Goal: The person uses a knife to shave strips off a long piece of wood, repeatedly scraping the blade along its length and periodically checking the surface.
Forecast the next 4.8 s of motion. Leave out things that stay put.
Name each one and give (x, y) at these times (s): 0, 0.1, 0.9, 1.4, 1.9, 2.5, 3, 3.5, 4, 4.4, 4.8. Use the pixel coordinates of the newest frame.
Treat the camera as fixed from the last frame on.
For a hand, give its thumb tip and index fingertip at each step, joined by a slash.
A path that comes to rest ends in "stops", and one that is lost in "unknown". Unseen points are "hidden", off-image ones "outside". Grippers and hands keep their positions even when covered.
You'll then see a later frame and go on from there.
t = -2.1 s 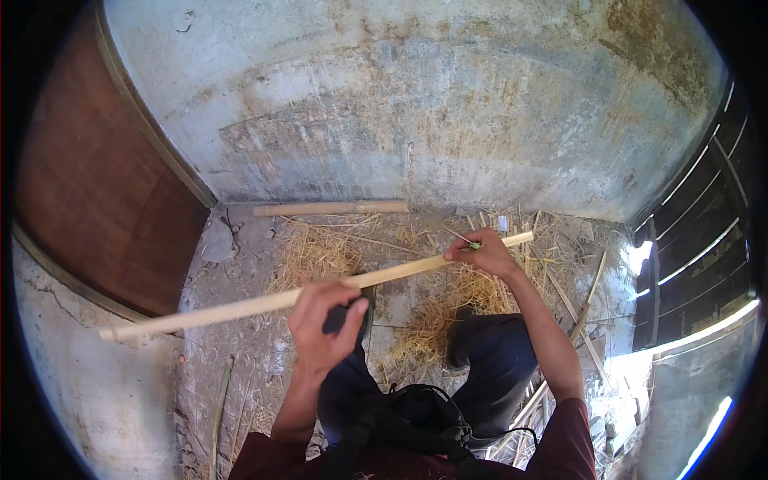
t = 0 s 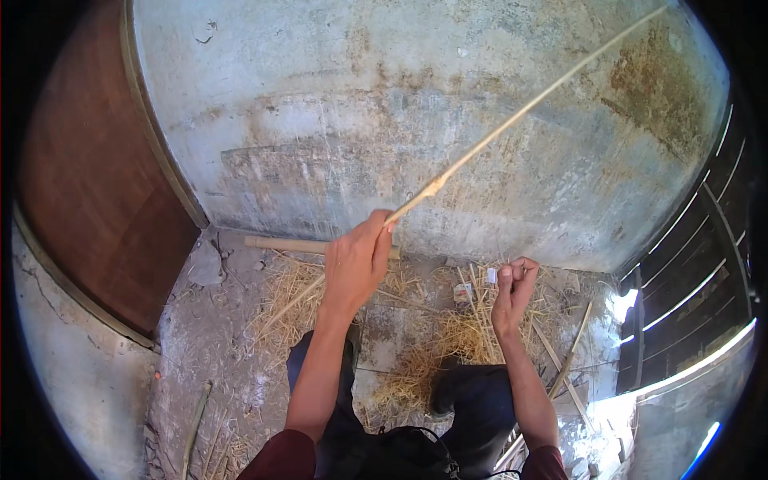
long bamboo strip: (432, 187) (436, 213) (436, 293) (426, 291) (427, 291) (428, 294) (431, 293) (421, 289) (420, 285) (419, 282) (417, 276)
green-handled knife: hidden hidden (436, 304) (435, 304) (423, 322) (421, 333) (424, 330) (422, 320) (419, 316) (419, 312) (418, 308)
left hand: (386, 223)/(386, 220) (387, 253)/(382, 252) (396, 357)/(392, 355) (393, 367)/(386, 364) (388, 358)/(384, 361) (392, 362)/(389, 369) (396, 367)/(390, 367) (389, 362)/(379, 362) (386, 357)/(374, 359) (383, 353)/(371, 354) (381, 351)/(368, 353)
right hand: (507, 266)/(513, 263) (509, 268)/(517, 266) (435, 313)/(447, 305) (433, 314)/(445, 308) (424, 330)/(435, 324) (421, 343)/(435, 334) (421, 339)/(437, 335) (420, 328)/(434, 326) (421, 323)/(437, 323) (421, 320)/(435, 321) (419, 318)/(432, 319)

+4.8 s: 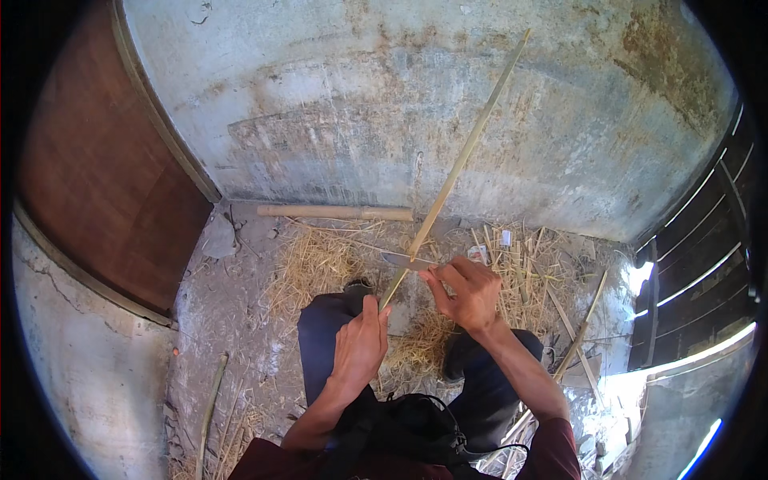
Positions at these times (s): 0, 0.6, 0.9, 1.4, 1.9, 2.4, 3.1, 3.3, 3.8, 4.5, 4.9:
long bamboo strip: (424, 232) (418, 234) (421, 235) (419, 237) (384, 255) (394, 245) (420, 260) (428, 263) stops
green-handled knife: (424, 265) (417, 268) (417, 269) (415, 270) (561, 205) (498, 227) (419, 301) (423, 292) (424, 298) (426, 293) (442, 276)
left hand: (387, 311)/(374, 313) (378, 314)/(368, 315) (377, 315)/(368, 313) (375, 314)/(365, 314) (351, 330)/(340, 333) (360, 308)/(358, 317) (379, 322)/(380, 340) (382, 327)/(383, 344) (381, 328)/(386, 349) (380, 330)/(382, 348) (380, 334)/(377, 344)
right hand: (425, 275)/(439, 276) (419, 277)/(431, 278) (419, 279)/(431, 277) (418, 280)/(428, 276) (544, 213)/(547, 221) (495, 238)/(509, 224) (420, 314)/(432, 299) (423, 309)/(436, 296) (423, 312)/(440, 303) (426, 309)/(443, 300) (438, 290)/(456, 286)

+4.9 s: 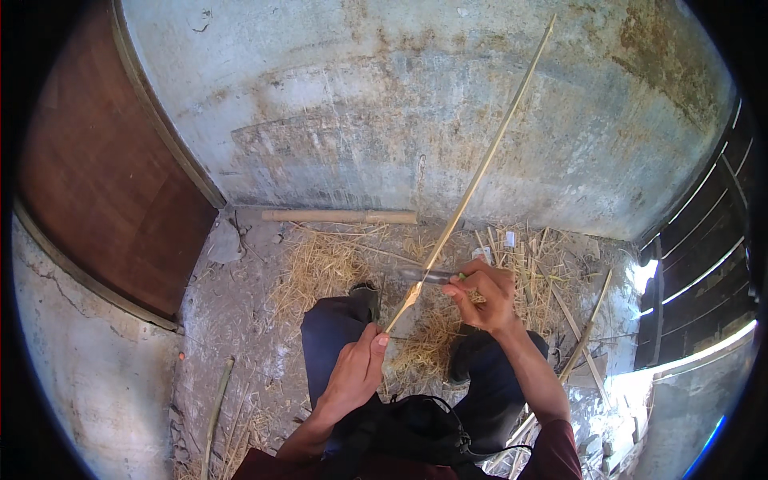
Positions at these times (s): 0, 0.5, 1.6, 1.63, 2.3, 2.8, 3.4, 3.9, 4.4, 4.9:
long bamboo strip: (428, 265) (426, 268) (422, 268) (423, 269) (415, 260) (441, 265) (434, 271) (434, 273) (433, 276) (433, 283)
green-handled knife: (444, 277) (431, 290) (474, 242) (476, 235) (439, 277) (438, 293) (446, 271) (444, 280) (451, 268) (473, 252)
left hand: (383, 335)/(380, 345) (387, 336)/(382, 338) (381, 341)/(376, 343) (381, 343)/(376, 345) (371, 340)/(362, 342) (392, 343)/(380, 343) (392, 335)/(392, 352) (392, 339)/(387, 346) (392, 344)/(386, 347) (389, 352)/(383, 357)
right hand: (440, 291)/(458, 286) (431, 299)/(449, 298) (466, 251)/(477, 257) (472, 244)/(483, 251) (446, 281)/(445, 265) (445, 292)/(445, 283) (456, 274)/(458, 270) (454, 280)/(458, 274) (460, 271)/(463, 265) (478, 253)/(479, 247)

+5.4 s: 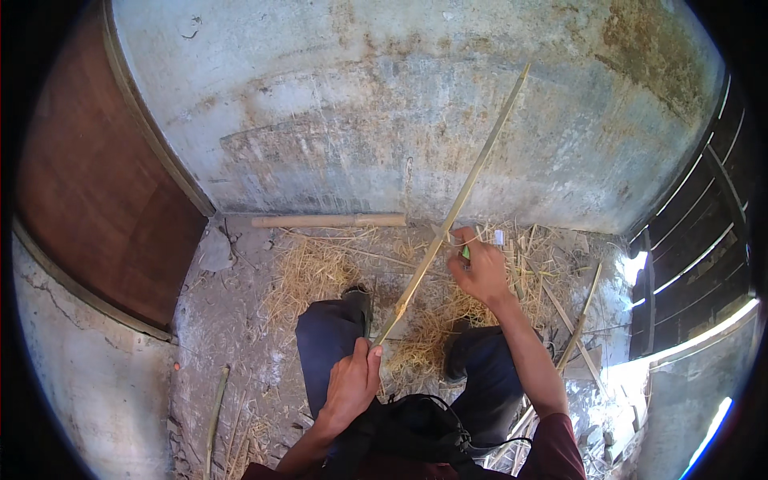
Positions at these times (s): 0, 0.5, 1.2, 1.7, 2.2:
long bamboo strip: (416, 277) (435, 269) (439, 252) (437, 250) (442, 261)
green-handled knife: (461, 247) (459, 250) (456, 254) (446, 270) (452, 259)
left hand: (377, 349)/(369, 353) (387, 348)/(373, 350) (415, 312)/(396, 295) (415, 304)/(401, 310) (420, 311)/(408, 316)
right hand: (455, 256)/(460, 237) (452, 255)/(442, 245) (433, 264)/(421, 263) (447, 274)/(445, 266) (460, 264)/(458, 252)

